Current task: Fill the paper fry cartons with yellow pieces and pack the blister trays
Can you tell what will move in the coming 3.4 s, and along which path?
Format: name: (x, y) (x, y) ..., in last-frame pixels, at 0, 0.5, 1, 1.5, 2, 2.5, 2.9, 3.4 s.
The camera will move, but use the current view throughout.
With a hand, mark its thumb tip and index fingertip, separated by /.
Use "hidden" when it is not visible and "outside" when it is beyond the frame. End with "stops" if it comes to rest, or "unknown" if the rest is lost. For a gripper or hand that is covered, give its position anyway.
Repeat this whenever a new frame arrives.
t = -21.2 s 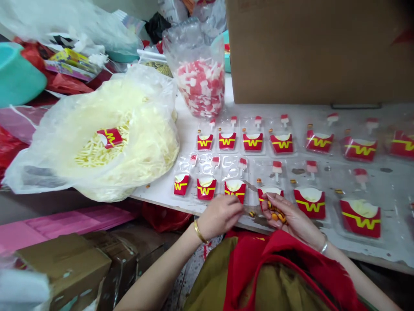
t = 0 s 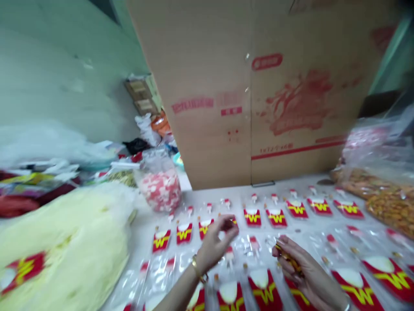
handful of miniature toy burgers: (289, 260) outside (324, 269) (296, 307) outside outside outside outside
single miniature toy burger: (234, 222) outside (271, 298) (264, 304) outside (143, 303) hidden hidden
left hand: (235, 230)/(234, 218) outside (274, 308)/(270, 295) outside/(262, 307) outside/(177, 310) (148, 299)/(152, 297) (148, 309)/(158, 303) outside
right hand: (279, 240)/(278, 245) outside (322, 248)/(317, 252) (282, 281)/(281, 291) outside outside outside outside

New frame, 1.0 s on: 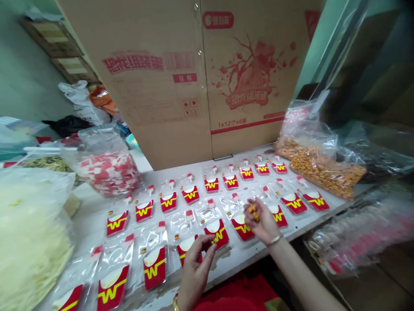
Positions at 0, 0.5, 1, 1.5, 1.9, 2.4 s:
handful of miniature toy burgers: (254, 212) (231, 241) (198, 270) (176, 275) (158, 279) (124, 289)
single miniature toy burger: (214, 241) (207, 246) (130, 276) (91, 283) hidden hidden
left hand: (215, 246)/(215, 239) (210, 249)/(206, 249) (130, 279)/(129, 276) (98, 278)/(103, 275) (100, 286)/(112, 278) (99, 300)/(106, 294)
right hand: (254, 198)/(251, 202) (223, 227)/(223, 234) (191, 265)/(191, 265) (170, 278)/(172, 277) (151, 284)/(157, 284) (109, 292)/(115, 293)

